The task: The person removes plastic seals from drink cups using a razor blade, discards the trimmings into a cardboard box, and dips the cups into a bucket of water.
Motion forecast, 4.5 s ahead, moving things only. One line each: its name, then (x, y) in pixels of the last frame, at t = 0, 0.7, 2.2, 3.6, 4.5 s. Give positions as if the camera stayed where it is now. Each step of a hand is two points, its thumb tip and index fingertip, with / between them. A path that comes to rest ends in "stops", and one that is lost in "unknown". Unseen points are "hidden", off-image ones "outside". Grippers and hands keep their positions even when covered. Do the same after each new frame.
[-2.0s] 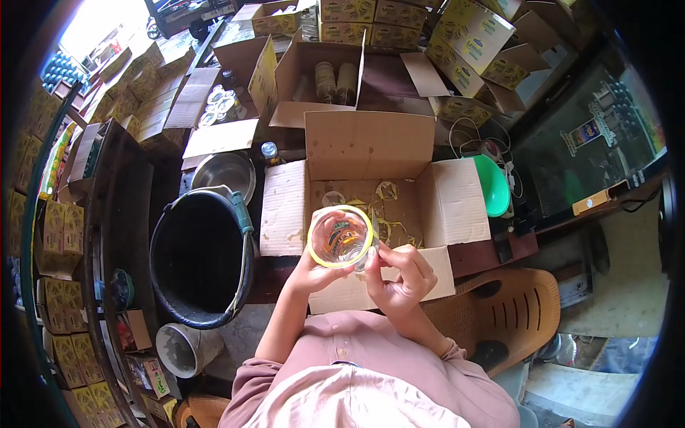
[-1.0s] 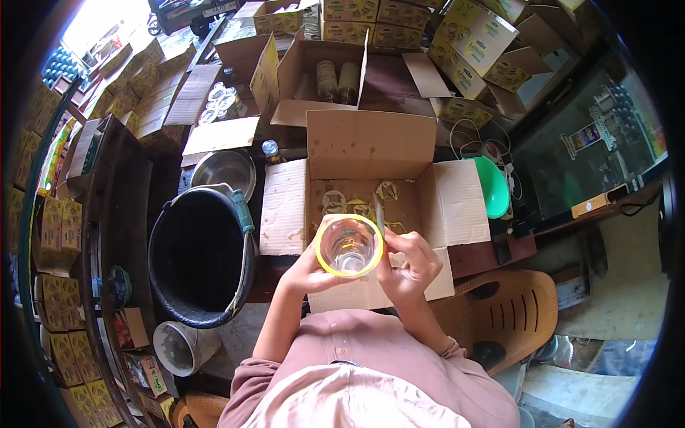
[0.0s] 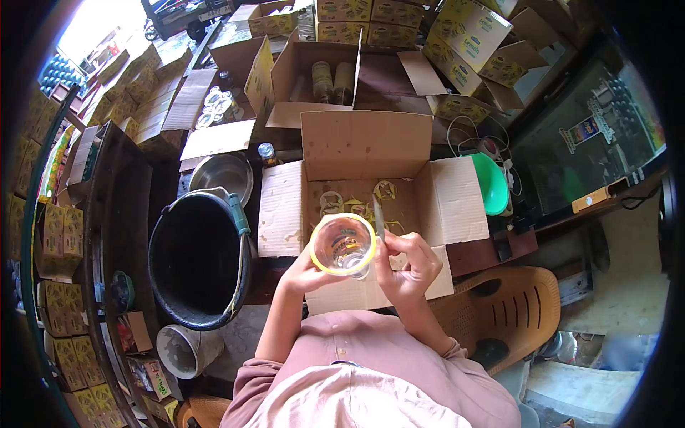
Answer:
clear plastic cup with yellow rim: (344, 246) (340, 246) (285, 247) (207, 157) (283, 162)
steel razor blade: (379, 219) (371, 230) hidden (373, 212) (372, 204)
left hand: (348, 278)/(346, 222) (351, 280)/(348, 223) (262, 261)/(278, 206) (210, 170)/(195, 151) (279, 181)/(282, 174)
right hand: (379, 241)/(384, 237) (374, 250)/(377, 247) (388, 222)/(383, 202) (379, 227)/(385, 205) (373, 221)/(383, 202)

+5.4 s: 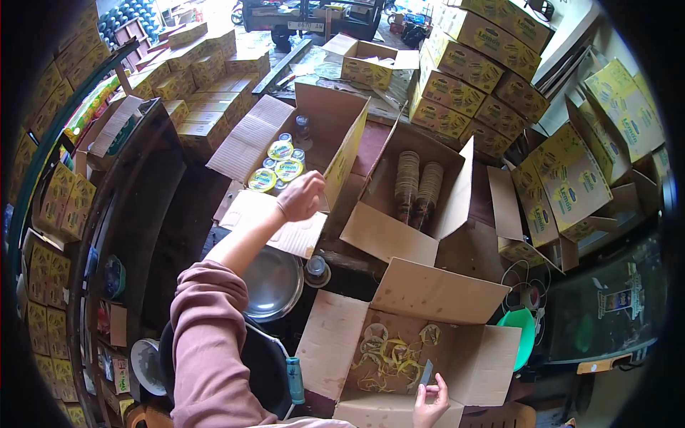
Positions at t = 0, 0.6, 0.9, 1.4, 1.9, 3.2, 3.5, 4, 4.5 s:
steel razor blade: (426, 372) (420, 372) (421, 378) (434, 368) (406, 360) outside (209, 425) outside outside
clear plastic lemon drink cup: (289, 171) (289, 171) (306, 180) (262, 133) (203, 407) (212, 408) (212, 408) (209, 410) (226, 419)
yellow printed plastic seal: (289, 168) (289, 168) (306, 179) (259, 117) (173, 397) (210, 412) (210, 412) (207, 414) (225, 423)
left hand: (316, 197)/(320, 188) (302, 196)/(293, 166) (305, 188)/(304, 171) (268, 135)/(236, 115) (193, 425)/(160, 372) (237, 414)/(182, 397) (237, 414)/(182, 398) (237, 418)/(178, 397) (251, 426)/(198, 403)
right hand: (422, 385)/(437, 375) (416, 385)/(432, 374) (416, 388)/(432, 379) (427, 388)/(437, 363) (407, 374)/(415, 355) outside outside/(216, 427) outside outside

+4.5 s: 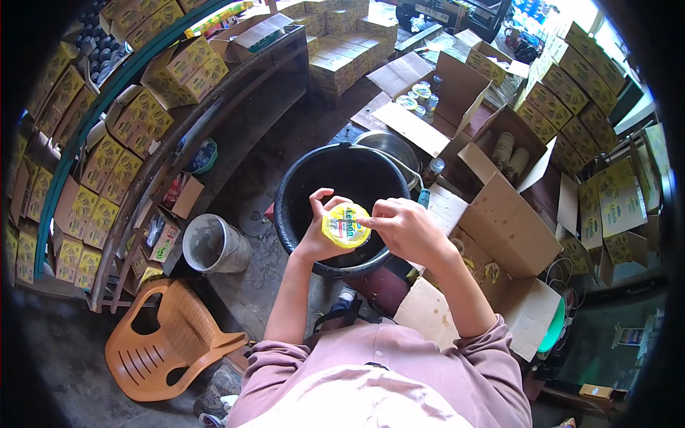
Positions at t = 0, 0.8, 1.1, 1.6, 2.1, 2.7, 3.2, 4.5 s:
steel razor blade: (351, 220) (349, 224) (348, 224) (436, 226) (486, 292) (491, 294) (481, 314) (521, 306)
clear plastic lemon drink cup: (346, 226) (346, 227) (348, 228) (351, 225) (326, 211) (338, 212) (343, 211) (345, 230)
left hand: (363, 243)/(337, 194) (362, 244)/(335, 189) (363, 244)/(337, 192) (361, 239)/(341, 190) (334, 234)/(351, 189) (339, 228)/(329, 210) (349, 224)/(335, 208) (338, 254)/(331, 233)
right hand: (379, 227)/(359, 224) (377, 233)/(358, 227) (379, 233)/(363, 227) (451, 238)/(445, 224) (487, 304)/(494, 293) (490, 307)/(498, 297) (472, 326)/(472, 301) (511, 319)/(515, 303)

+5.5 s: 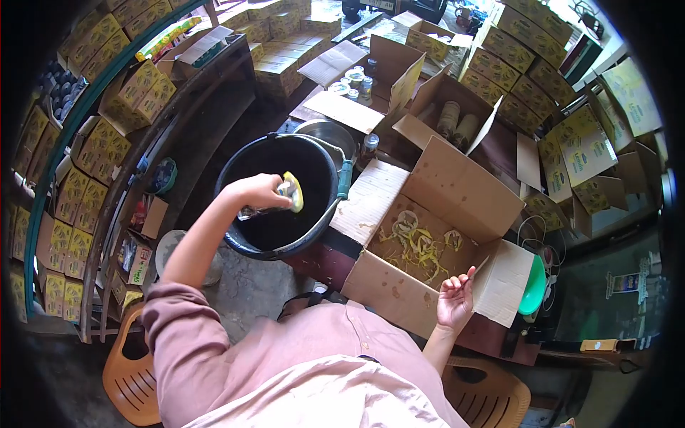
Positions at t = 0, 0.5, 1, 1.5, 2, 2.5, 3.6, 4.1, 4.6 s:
steel razor blade: (481, 265) (456, 254) (453, 248) (462, 247) (460, 242) (446, 240) (441, 245) (444, 249) (451, 252)
clear plastic lemon drink cup: (274, 197) (260, 208) (347, 180) (424, 236) (427, 246) (423, 243) (415, 252) (414, 250) (424, 251)
yellow printed plastic seal: (293, 192) (266, 207) (356, 162) (428, 236) (432, 245) (427, 242) (420, 249) (420, 249) (430, 250)
left hand: (289, 206)/(277, 192) (260, 226)/(253, 205) (344, 181)/(348, 156) (423, 261)/(427, 214) (420, 271)/(431, 221) (427, 267)/(432, 223) (408, 282)/(428, 251) (404, 278)/(416, 227) (422, 275)/(426, 231)
right hand: (471, 282)/(473, 266) (454, 271)/(457, 260) (448, 264)/(455, 255) (480, 266)/(483, 258) (472, 259)/(473, 248) (458, 256)/(459, 247) (445, 265)/(448, 253) (450, 268)/(453, 260) (454, 267)/(454, 256)

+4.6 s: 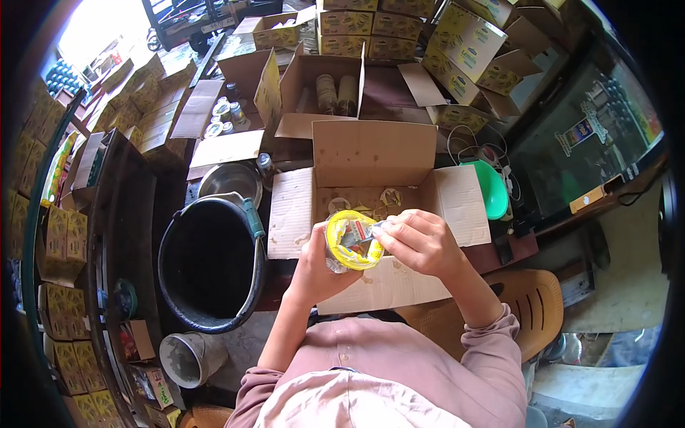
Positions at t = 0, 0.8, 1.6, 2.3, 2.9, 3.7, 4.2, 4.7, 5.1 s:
steel razor blade: (374, 231) (377, 231) (372, 219) (375, 238) (368, 236) (376, 220) (372, 217) (371, 227) (372, 219)
clear plastic lemon drink cup: (351, 243) (367, 248) (366, 229) (373, 250) (360, 259) (366, 233) stops
yellow printed plastic seal: (356, 239) (373, 242) (371, 225) (376, 238) (371, 240) (376, 228) stops
left hand: (364, 264)/(340, 225) (371, 284)/(379, 252) (376, 253)/(359, 214) (379, 283)/(386, 257) (344, 283)/(387, 254) (371, 252)/(357, 214) (364, 252)/(350, 215) (373, 257)/(361, 218) (368, 255)/(358, 218)
right hand: (387, 241)/(378, 233) (385, 232)/(381, 206) (389, 217)/(382, 196) (390, 234)/(385, 209) (385, 242)/(380, 232) (398, 220)/(394, 213) (394, 216)/(389, 205) (390, 221)/(386, 208) (396, 215)/(390, 199)

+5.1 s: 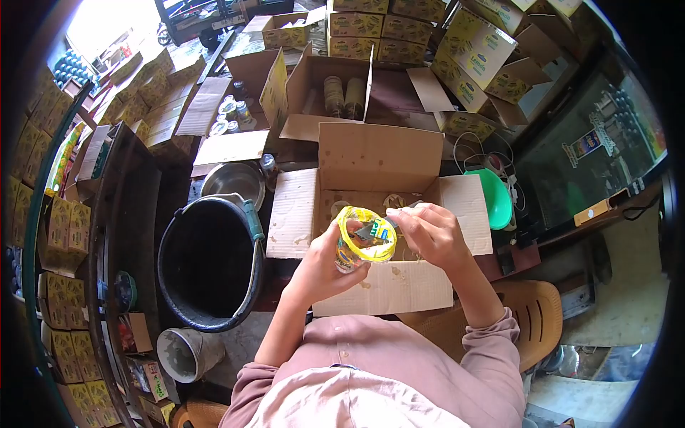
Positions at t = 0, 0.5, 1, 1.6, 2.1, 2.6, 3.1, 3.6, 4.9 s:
steel razor blade: (370, 228) (368, 236) (364, 242) (370, 236) (367, 238) (370, 229) (384, 209) hidden (403, 211)
clear plastic lemon drink cup: (362, 239) (363, 239) (359, 255) (365, 244) (367, 250) (366, 260) (355, 261) (341, 237) (348, 242)
yellow printed plastic seal: (375, 233) (374, 234) (373, 244) (379, 240) (384, 243) (371, 241) (379, 233) (411, 249) hidden
left hand: (366, 264)/(357, 226) (367, 269)/(364, 232) (358, 285)/(378, 254) (355, 280)/(376, 241) (368, 290)/(381, 261) (348, 287)/(384, 276) (322, 282)/(375, 279) (345, 274)/(344, 223) (341, 275)/(344, 221)
right hand: (396, 225)/(390, 209) (386, 232)/(381, 215) (380, 239)/(376, 220) (395, 228)/(389, 208) (386, 235)/(381, 213) (378, 241)/(374, 222) (403, 198)/(402, 201) (423, 239)/(417, 227) (426, 207)/(422, 204)

